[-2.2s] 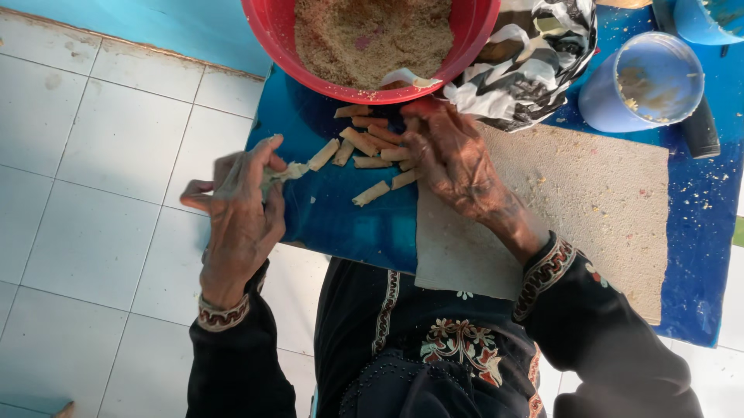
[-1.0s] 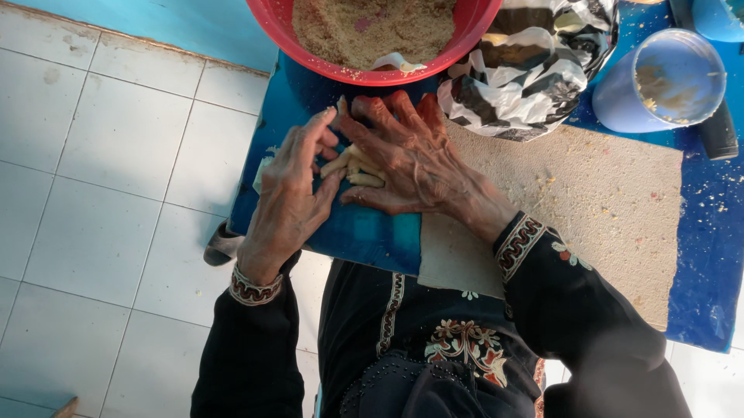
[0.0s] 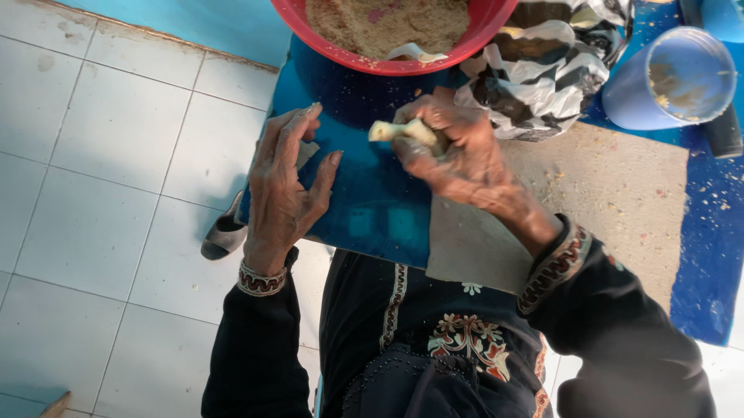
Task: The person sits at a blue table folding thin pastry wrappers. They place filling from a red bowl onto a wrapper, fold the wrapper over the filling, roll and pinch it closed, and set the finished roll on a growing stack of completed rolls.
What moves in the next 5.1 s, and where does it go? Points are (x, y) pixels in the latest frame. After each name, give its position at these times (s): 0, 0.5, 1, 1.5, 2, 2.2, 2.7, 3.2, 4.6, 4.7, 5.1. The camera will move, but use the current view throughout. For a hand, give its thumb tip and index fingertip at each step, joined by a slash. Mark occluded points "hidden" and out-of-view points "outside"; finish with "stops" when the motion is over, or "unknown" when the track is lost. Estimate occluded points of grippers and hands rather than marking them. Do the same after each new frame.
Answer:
bunch of small pastry rolls: (407, 134) outside (656, 322) (630, 238) hidden hidden hidden hidden hidden hidden hidden
black and white striped plastic bag: (546, 72) (546, 72) (546, 72) (546, 72) (546, 72) (546, 72) (423, 53) (444, 51) (477, 61) (477, 60) (482, 66)
left hand: (340, 153)/(316, 106) (359, 237)/(335, 210) outside/(551, 397) (492, 362)/(492, 338) (511, 364)/(510, 331) (568, 281)/(583, 228) (473, 34)/outside (495, 103)/(484, 42) (500, 124)/(468, 88) (503, 124)/(474, 88) (508, 124)/(485, 86)
right hand: (398, 144)/(398, 138) outside (678, 314)/(657, 312) (649, 220)/(663, 230) (740, 266)/(724, 266) outside (564, 24)/outside (526, 48)/outside (545, 22)/outside (545, 13)/outside outside

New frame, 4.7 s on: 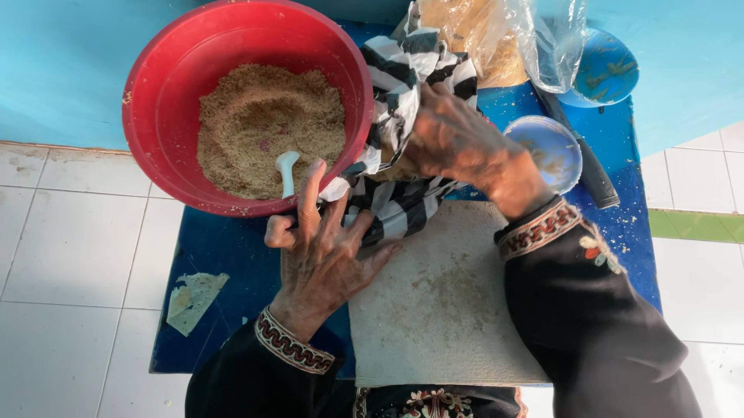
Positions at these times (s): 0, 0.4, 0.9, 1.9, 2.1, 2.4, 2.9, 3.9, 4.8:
black and white striped plastic bag: (401, 142) (405, 146) (405, 147) (405, 148) (407, 149) (407, 149) (406, 150) (420, 135) (410, 170)
stack of thin pastry wrappers: hidden hidden hidden hidden hidden hidden hidden (544, 210) (429, 336)
left hand: (395, 242)/(365, 216) (396, 246)/(371, 216) (393, 244)/(370, 217) (393, 247)/(367, 221) (393, 247)/(367, 222) (393, 247)/(367, 219) (390, 251)/(363, 220) (366, 238)/(364, 220) (387, 285)/(378, 223)
right hand: (406, 150)/(383, 110) (415, 125)/(394, 100) (408, 170)/(409, 111) (407, 165)/(379, 125) (409, 166)/(378, 125) (397, 162)/(380, 122) (406, 150)/(399, 114) (556, 193)/(543, 173) (470, 330)/(446, 312)

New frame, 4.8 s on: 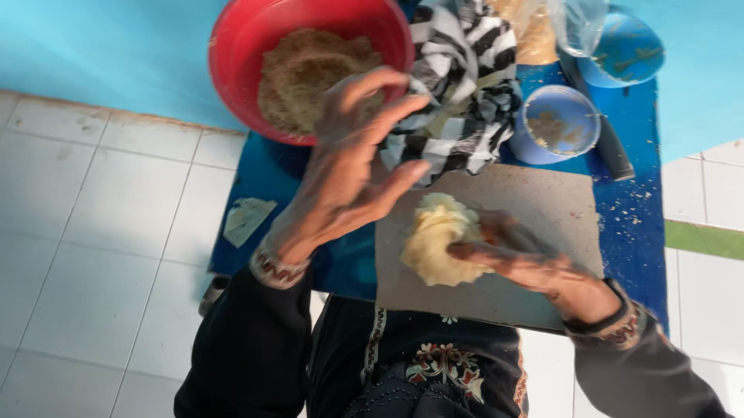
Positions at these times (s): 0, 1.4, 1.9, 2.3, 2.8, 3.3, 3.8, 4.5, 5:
stack of thin pastry wrappers: (442, 240) (275, 233) (298, 238) (310, 238) (286, 256) (286, 256) (286, 256) (291, 251) (282, 243)
thin pastry wrapper: hidden hidden hidden hidden hidden hidden hidden (470, 317) (438, 322)
left hand: (415, 169)/(415, 106) (312, 249)/(270, 216) (318, 254)/(297, 237) (322, 261)/(320, 239) (302, 272)/(299, 251) (396, 315)/(393, 268) (396, 315)/(397, 276) (272, 260)/(245, 225) (389, 350)/(359, 294)
right hand: (477, 256)/(458, 233) (320, 238)/(304, 204) (335, 225)/(331, 203) (334, 239)/(331, 203) (442, 256)/(429, 240) (409, 338)/(415, 308) (430, 330)/(432, 316) (489, 330)/(492, 315) (454, 344)/(458, 303)

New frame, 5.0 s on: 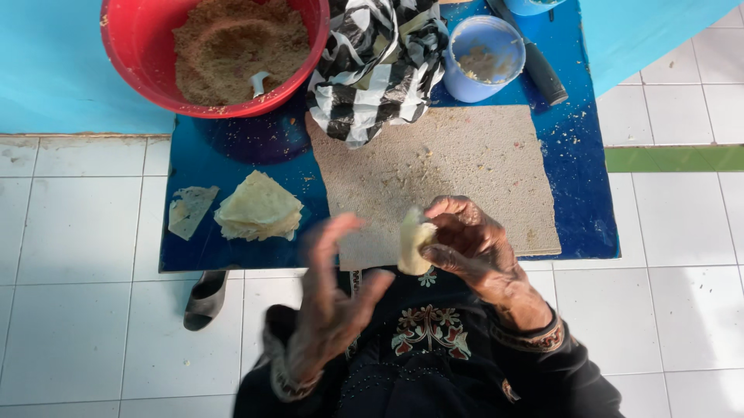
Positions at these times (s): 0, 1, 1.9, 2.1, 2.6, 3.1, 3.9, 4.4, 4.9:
torn pastry wrapper scrap: (191, 210) (191, 210) (206, 242) (280, 262) hidden hidden hidden hidden hidden
thin pastry wrapper: (415, 240) (420, 254) (318, 274) (279, 283) (235, 265) (245, 244) (276, 270) (277, 290) (215, 282)
thin pastry wrapper: hidden hidden hidden hidden hidden (252, 181) (332, 192) hidden hidden
left hand: (373, 267)/(337, 221) (412, 251)/(411, 212) (215, 257)/(211, 249) (286, 285)/(272, 261) (211, 263)/(217, 243) (237, 236)/(221, 206) (274, 270)/(258, 241) (278, 284)/(278, 261) (240, 253)/(225, 246)
right hand: (432, 255)/(430, 220) (436, 266)/(429, 255) (339, 268)/(324, 256) (291, 278)/(281, 268) (257, 206)/(234, 189) (271, 178)/(258, 160) (347, 178)/(330, 170) (277, 283)/(268, 269) (255, 196)/(242, 180)

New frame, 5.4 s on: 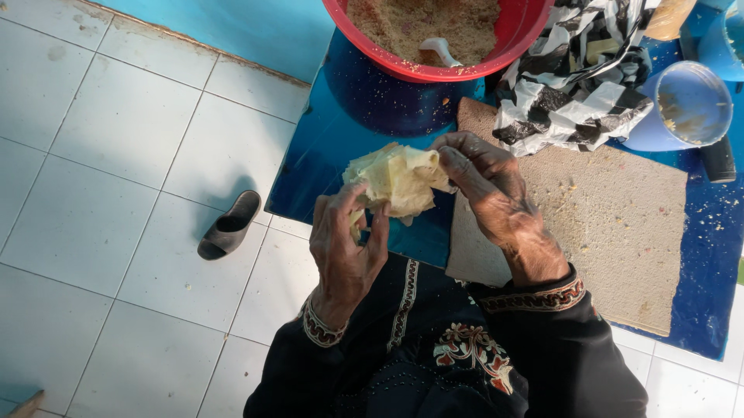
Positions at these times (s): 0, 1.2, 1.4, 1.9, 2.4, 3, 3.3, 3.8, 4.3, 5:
thin pastry wrapper: (356, 223) (356, 224) (355, 225) (356, 221) (349, 224) (360, 279) (337, 274) (321, 280) (352, 234) (355, 226)
thin pastry wrapper: (421, 168) (400, 166) (411, 166) (405, 168) (439, 163) (406, 256) (326, 253) hidden hidden hidden
left hand: (390, 206)/(364, 181) (388, 207)/(361, 183) (387, 209)/(360, 183) (386, 207)/(365, 182) (386, 206)/(363, 184) (393, 259)/(378, 236) (318, 255)/(325, 243) (296, 266)/(314, 262) (378, 215)/(358, 201) (375, 206)/(362, 187)
right hand: (441, 159)/(429, 155) (416, 175)/(413, 166) (417, 170)/(413, 160) (418, 176)/(416, 163) (450, 171)/(445, 152) (420, 246)/(410, 234) (404, 214)/(405, 190) (434, 169)/(426, 164) (401, 198)/(400, 174) (419, 165)/(421, 158)

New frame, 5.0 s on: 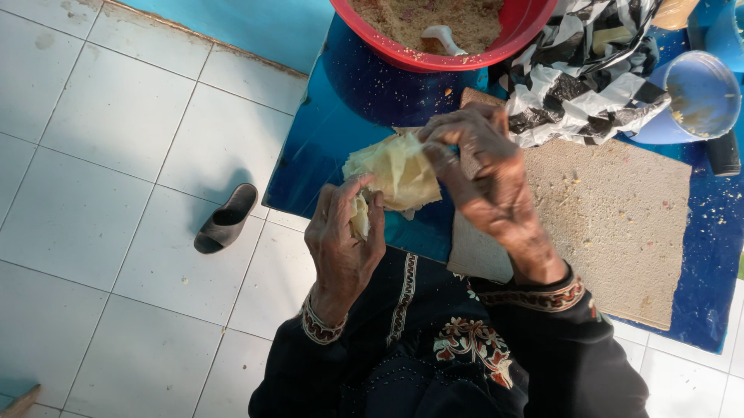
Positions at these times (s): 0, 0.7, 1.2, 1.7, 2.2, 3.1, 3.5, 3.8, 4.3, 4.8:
thin pastry wrapper: (359, 217) (359, 212) (354, 213) (394, 249) (389, 244) (342, 234) (355, 225) (351, 226) (352, 223) (321, 226)
thin pastry wrapper: (407, 160) (417, 166) (458, 165) (440, 209) (442, 215) hidden hidden hidden hidden hidden
left hand: (379, 197)/(367, 177) (389, 197)/(365, 177) (386, 198)/(362, 179) (433, 231)/(410, 215) (416, 240)/(410, 224) (366, 211)/(354, 198) (381, 202)/(361, 179) (382, 203)/(360, 181) (381, 201)/(361, 173) (363, 226)/(324, 177)
right hand: (425, 155)/(427, 149) (421, 173)/(429, 160) (467, 155)/(459, 149) (467, 201)/(458, 186) (478, 210)/(469, 197) (393, 205)/(392, 172) (424, 164)/(414, 154) (437, 152)/(425, 145) (405, 171)/(406, 158) (389, 235)/(390, 176)

